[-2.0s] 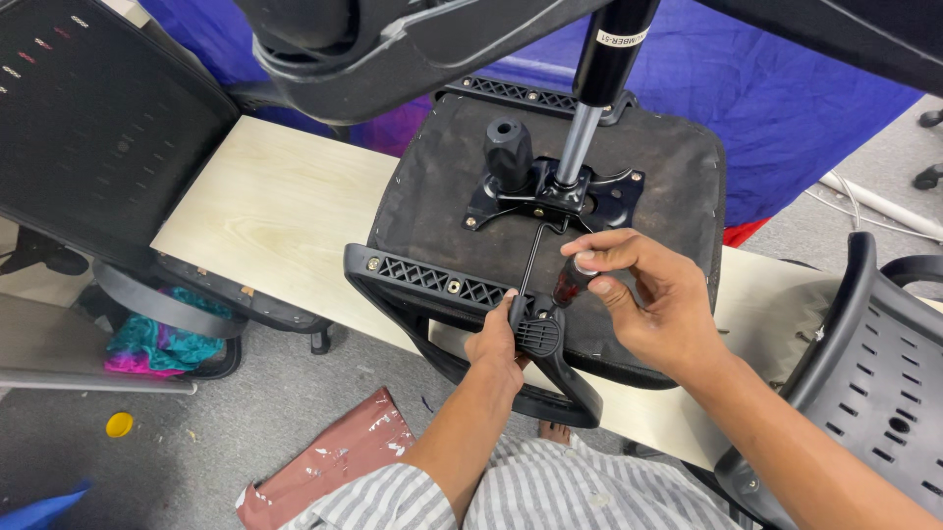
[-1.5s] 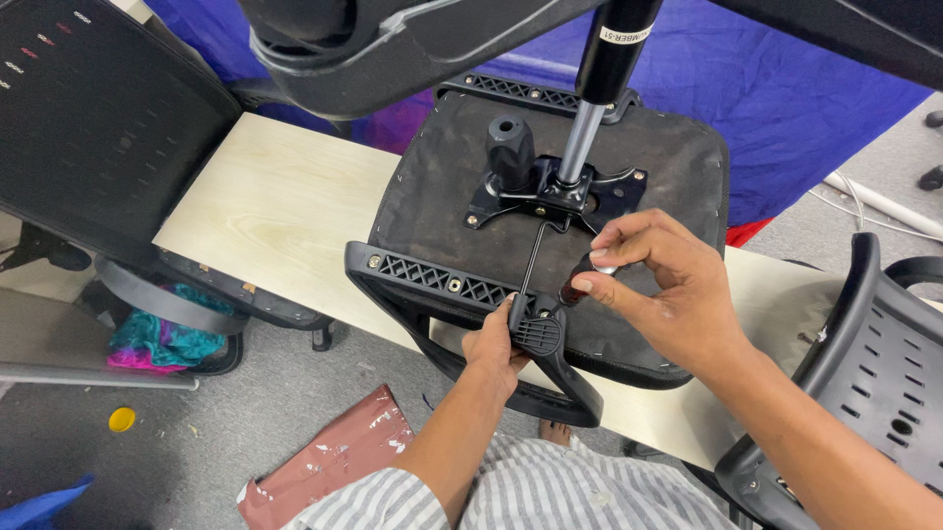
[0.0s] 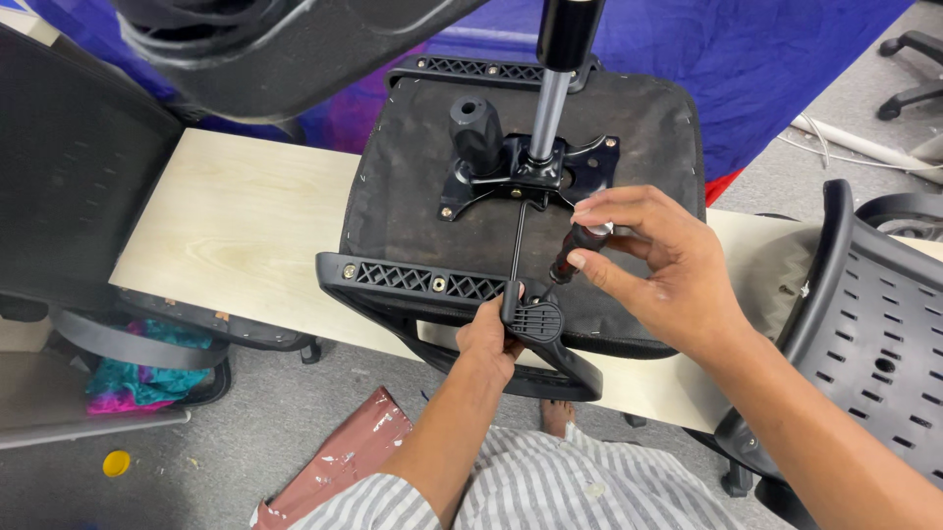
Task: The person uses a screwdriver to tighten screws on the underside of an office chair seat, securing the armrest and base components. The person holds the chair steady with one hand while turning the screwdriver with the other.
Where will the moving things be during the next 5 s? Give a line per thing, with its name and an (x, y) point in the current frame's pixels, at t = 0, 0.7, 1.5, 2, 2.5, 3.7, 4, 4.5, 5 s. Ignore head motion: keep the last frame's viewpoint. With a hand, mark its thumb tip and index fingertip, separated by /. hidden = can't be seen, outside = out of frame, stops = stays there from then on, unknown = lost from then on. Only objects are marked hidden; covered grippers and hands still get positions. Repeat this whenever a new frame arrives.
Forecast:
red and black screwdriver: (573, 255) (566, 271) (571, 273) (574, 276) (568, 273) (570, 270) (563, 267) (577, 262) (576, 262)
right hand: (581, 263)/(580, 220) (580, 279)/(575, 250) (579, 287)/(580, 251) (602, 282)/(575, 253) (564, 297)/(565, 252) (569, 284)/(581, 253) (583, 280)/(577, 257) (567, 266)/(599, 234) (588, 269)/(597, 235)

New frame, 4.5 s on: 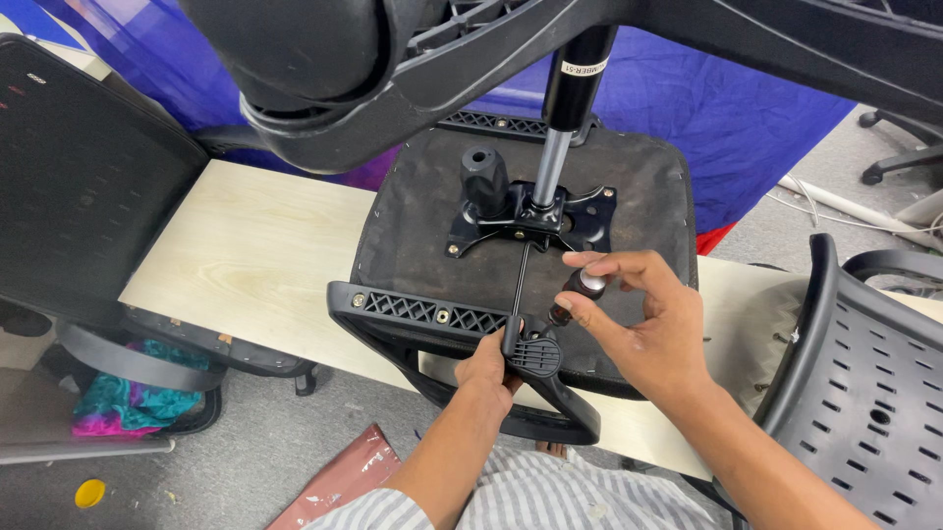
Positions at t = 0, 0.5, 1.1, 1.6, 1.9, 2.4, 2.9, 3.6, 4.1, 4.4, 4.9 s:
red and black screwdriver: (575, 297) (574, 297) (556, 298) (558, 307) (563, 307) (568, 299) (566, 303) (560, 298) (559, 292) stops
small metal screw: (535, 334) (531, 336) (529, 333) (527, 332) (529, 331) (530, 333) (526, 334) (515, 334) (519, 332) stops
right hand: (566, 301)/(595, 273) (585, 305)/(594, 274) (548, 318)/(562, 287) (568, 317)/(567, 288) (544, 316)/(568, 288) (579, 309)/(580, 268) (558, 306)/(577, 279) (552, 306)/(574, 274) (564, 299)/(585, 260) (557, 301)/(574, 268) (564, 295)/(591, 245)

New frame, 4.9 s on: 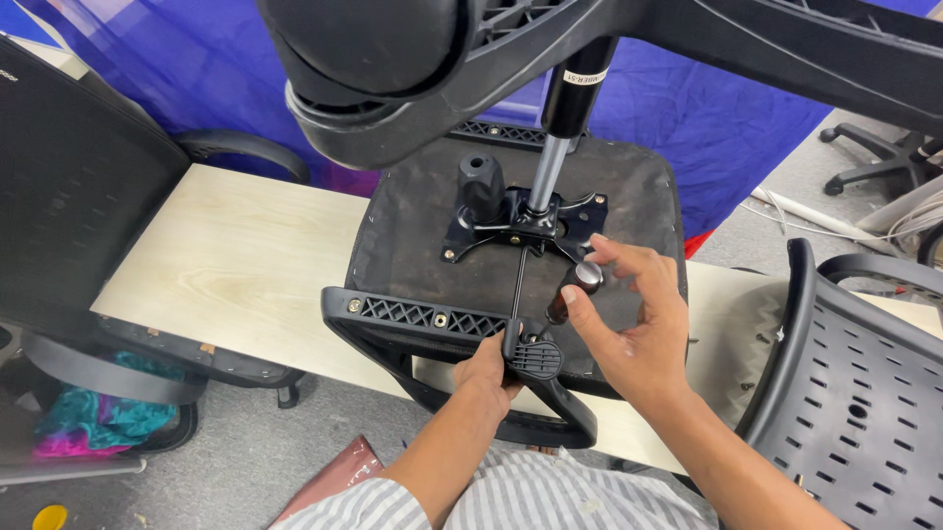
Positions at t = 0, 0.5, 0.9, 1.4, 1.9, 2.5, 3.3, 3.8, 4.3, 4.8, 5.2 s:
right hand: (570, 296)/(598, 246) (569, 300)/(583, 266) (576, 298)/(577, 257) (554, 297)/(567, 269) (581, 293)/(571, 256) (594, 292)/(586, 247) (592, 304)/(573, 273) (564, 308)/(570, 266) (593, 290)/(580, 249) (559, 283)/(574, 227) (573, 283)/(560, 241)

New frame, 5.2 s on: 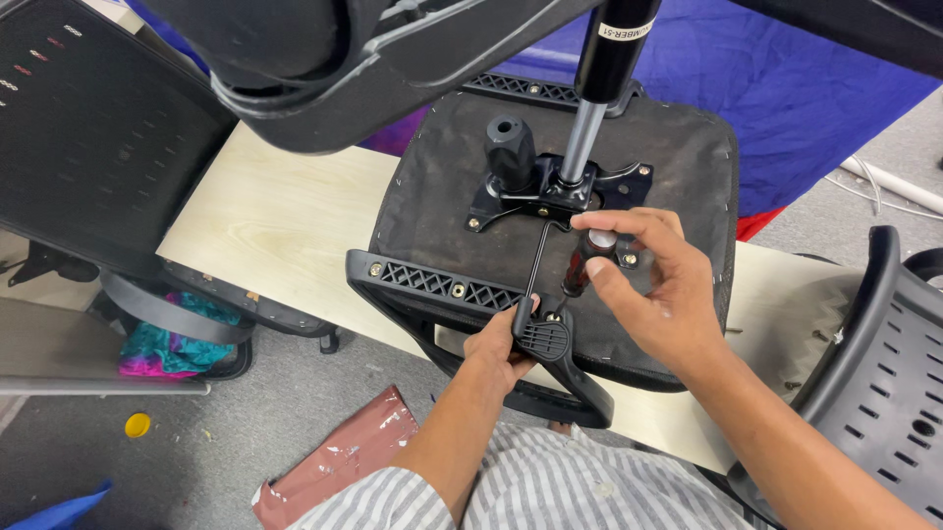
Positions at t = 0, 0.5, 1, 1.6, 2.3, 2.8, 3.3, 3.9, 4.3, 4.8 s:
red and black screwdriver: (584, 264) (582, 260) (576, 266) (573, 273) (573, 280) (576, 277) (577, 276) (581, 276) (579, 269) (585, 264)
right hand: (595, 271)/(585, 225) (591, 261)/(599, 201) (594, 260)/(581, 216) (581, 266)/(587, 207) (569, 286)/(575, 238) (575, 285)/(579, 237) (586, 270)/(611, 224) (575, 265)/(595, 232) (598, 263)/(580, 226) (584, 268)/(608, 204)

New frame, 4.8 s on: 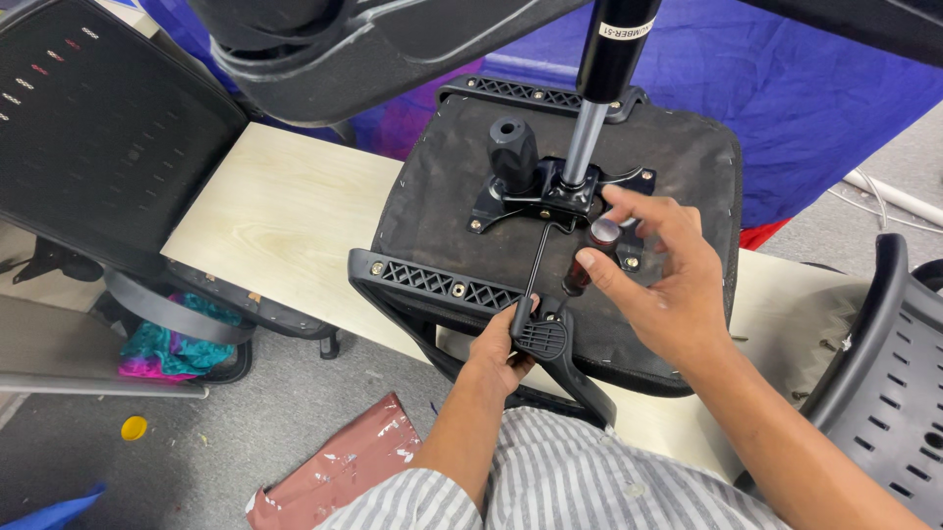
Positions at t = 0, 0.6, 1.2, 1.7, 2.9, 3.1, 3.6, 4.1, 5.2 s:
red and black screwdriver: (588, 259) (647, 252) (605, 322) (592, 312) (597, 295) (588, 289) (605, 292) (658, 354) (813, 505)
small metal screw: (551, 317) (552, 319) hidden hidden hidden hidden (550, 316) (575, 328) (752, 442)
left hand: (532, 295)/(531, 313) (534, 299)/(533, 315) (533, 302)/(531, 318) (530, 300)/(527, 318) (523, 299)/(527, 318) (524, 299)/(526, 319) (505, 287)/(529, 319) (474, 348)/(513, 351) (786, 412)/(801, 429)
right hand: (586, 263)/(611, 199) (628, 231)/(663, 184) (557, 327)/(571, 324) (560, 323)/(570, 314) (548, 319)/(548, 312) (554, 317)/(559, 318) (556, 307)/(560, 307) (596, 327)/(600, 330) (783, 428)/(784, 428)

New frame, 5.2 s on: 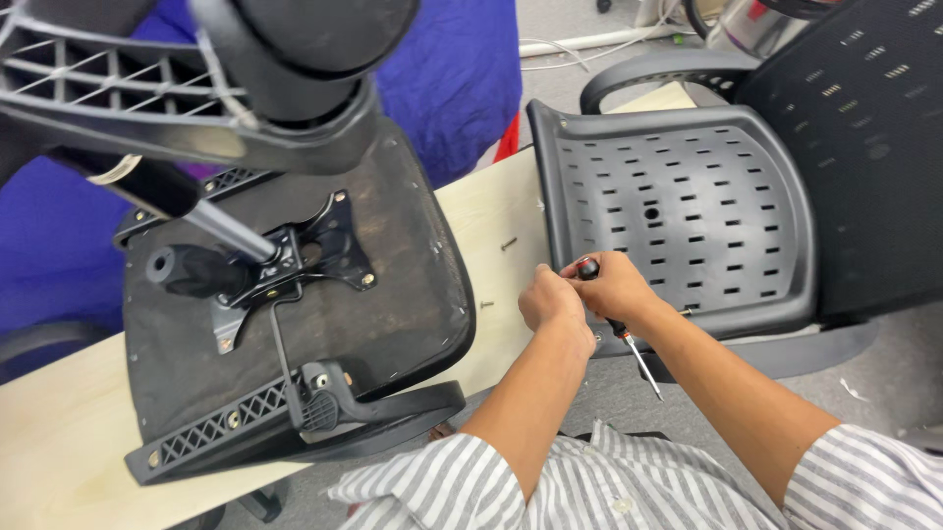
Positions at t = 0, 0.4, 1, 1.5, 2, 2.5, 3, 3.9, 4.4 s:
red and black screwdriver: (616, 321) (676, 336) (645, 353) (625, 322) (405, 263) (284, 300) (259, 282) (209, 246) (175, 335)
small metal screw: (573, 304) (633, 293) (615, 320) hidden hidden hidden hidden hidden hidden
black wheeled chair base: (59, 96) (59, 96) (59, 96) (59, 96) (59, 96) (59, 96) (23, 117) (107, 97) (107, 97)
left hand: (547, 276)/(572, 277) (589, 272)/(575, 274) (563, 286)/(566, 291) (526, 289)/(528, 299) (380, 291)/(405, 289) (56, 292)/(37, 284) (4, 299)/(12, 288) (31, 289)/(41, 270) (261, 390)/(305, 412)
right hand: (564, 285)/(567, 283) (642, 282)/(648, 288) (624, 319)/(628, 315) (583, 273)/(600, 275) (398, 284)/(401, 264) (276, 325)/(282, 305) (260, 340)/(271, 318) (185, 259)/(203, 247) (157, 329)/(163, 310)

